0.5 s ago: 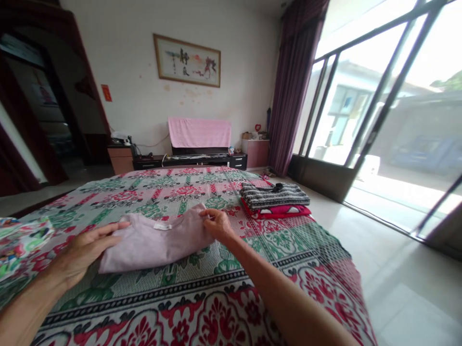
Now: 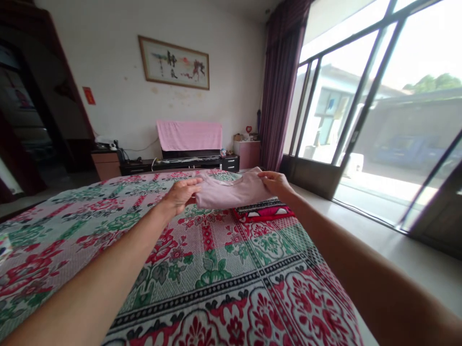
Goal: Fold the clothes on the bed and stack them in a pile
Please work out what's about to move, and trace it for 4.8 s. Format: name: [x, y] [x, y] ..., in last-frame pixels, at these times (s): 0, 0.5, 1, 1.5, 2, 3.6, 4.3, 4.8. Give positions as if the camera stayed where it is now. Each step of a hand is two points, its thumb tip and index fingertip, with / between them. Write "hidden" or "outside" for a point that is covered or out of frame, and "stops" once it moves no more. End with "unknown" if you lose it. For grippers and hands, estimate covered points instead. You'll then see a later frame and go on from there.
pale pink folded top: [230, 191] [258, 179] [254, 192] stops
colorful cartoon-print shirt: [4, 246] [4, 246] [4, 246] [4, 246] [4, 246] [4, 246] outside outside
right hand: [262, 181]/[257, 176] [286, 172]/[282, 169] [269, 189]/[268, 191] [189, 228]/[180, 229] [156, 235]/[149, 237] stops

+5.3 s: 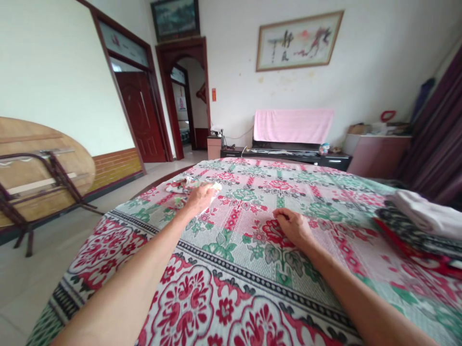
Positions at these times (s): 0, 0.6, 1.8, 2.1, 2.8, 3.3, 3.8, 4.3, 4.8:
colorful cartoon-print shirt: [191, 191] [224, 209] [251, 219] [251, 218] [245, 209] [259, 199] [249, 209] [248, 210] [257, 210]
left hand: [213, 189]/[214, 188] [203, 199]/[201, 200] [215, 195]/[214, 190] [216, 204]/[215, 192] [209, 190]/[210, 190] [203, 182]/[202, 181] [207, 195]/[205, 188] [207, 199]/[211, 190] [199, 194]/[201, 187]
right hand: [280, 216]/[273, 215] [262, 218]/[257, 215] [310, 211]/[301, 203] [298, 209]/[287, 205] [286, 203]/[280, 204] [331, 193]/[325, 191] [306, 202]/[298, 194] [299, 205]/[294, 204] [355, 207]/[348, 205]

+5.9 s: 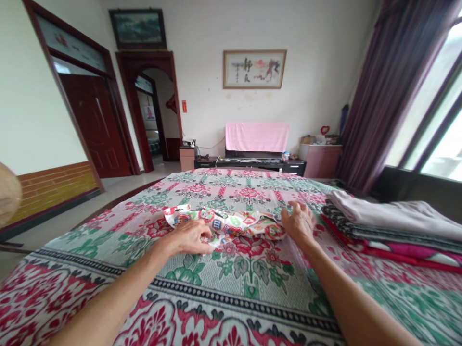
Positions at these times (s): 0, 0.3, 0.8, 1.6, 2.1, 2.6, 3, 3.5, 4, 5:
colorful cartoon-print shirt: [227, 223] [234, 222] [240, 228] [226, 226] [225, 224] [216, 223] [209, 223] [204, 220] [206, 217] [219, 245]
left hand: [210, 244]/[210, 241] [206, 224]/[203, 231] [195, 215]/[198, 212] [188, 225]/[186, 220] [206, 218]/[205, 198] [192, 211]/[195, 211] [184, 212]/[183, 213] unknown
right hand: [286, 210]/[289, 203] [282, 222]/[283, 219] [292, 212]/[290, 217] [278, 225]/[284, 232] [242, 220]/[243, 225] [270, 208]/[265, 207] [262, 223]/[256, 210] [258, 227]/[252, 215] [265, 217]/[261, 214] [249, 234]/[243, 233]

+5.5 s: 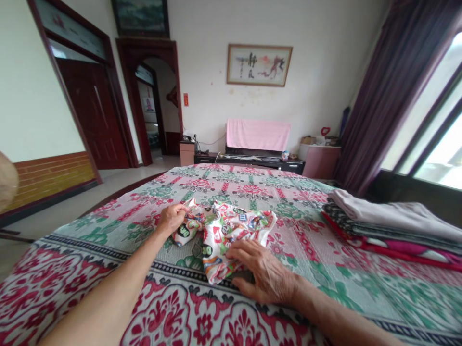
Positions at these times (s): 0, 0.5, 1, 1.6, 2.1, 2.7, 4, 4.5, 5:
colorful cartoon-print shirt: [225, 234] [225, 230] [229, 215] [244, 180] [248, 139] [243, 139] [235, 202] [236, 203] [239, 205]
left hand: [183, 211]/[188, 211] [180, 209]/[184, 206] [179, 210]/[184, 209] [177, 147]/[179, 145] [146, 29]/[143, 41] unknown
right hand: [240, 275]/[229, 256] [234, 259]/[223, 251] [285, 200]/[282, 206] [321, 159]/[319, 164] outside/[438, 26] [315, 88]/[312, 88] [285, 222]/[278, 217] [282, 227]/[279, 223] [290, 233]/[281, 232]

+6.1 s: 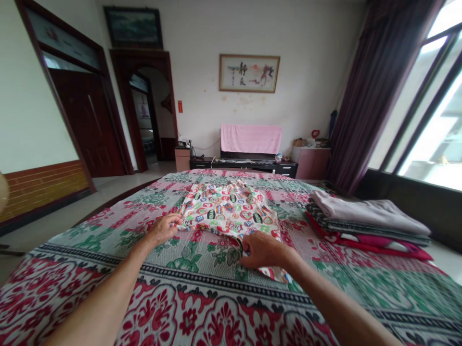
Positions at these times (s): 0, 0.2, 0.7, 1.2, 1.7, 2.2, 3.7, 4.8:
colorful cartoon-print shirt: [230, 211] [230, 211] [226, 213] [227, 218] [225, 225] stops
left hand: [173, 229]/[181, 226] [173, 228]/[180, 225] [171, 220]/[174, 222] [170, 219]/[173, 222] [164, 215]/[165, 218] [172, 218]/[167, 224] [167, 219]/[169, 216] [168, 219]/[172, 219]
right hand: [244, 260]/[247, 254] [253, 255]/[248, 253] [257, 259]/[253, 265] [252, 273]/[249, 278] [262, 221]/[258, 222] [269, 222]/[274, 228] [275, 224]/[271, 218] [276, 225]/[267, 224]

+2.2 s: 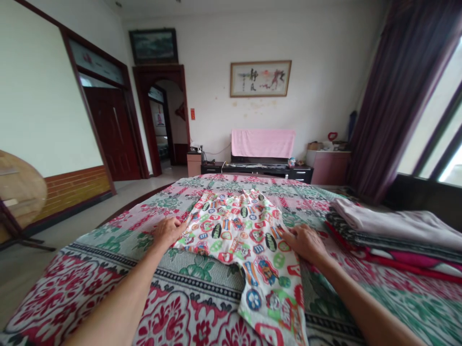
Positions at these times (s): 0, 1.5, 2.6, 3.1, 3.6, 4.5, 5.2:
left hand: [185, 223]/[180, 228] [181, 224]/[182, 220] [181, 224]/[184, 224] [180, 225]/[184, 224] [181, 225]/[184, 224] [180, 225]/[184, 224] [180, 241]/[179, 231]
right hand: [284, 232]/[290, 238] [292, 234]/[286, 227] [292, 235]/[282, 234] [288, 234]/[279, 227] [285, 234]/[276, 230] [287, 235]/[278, 232] [292, 256]/[285, 246]

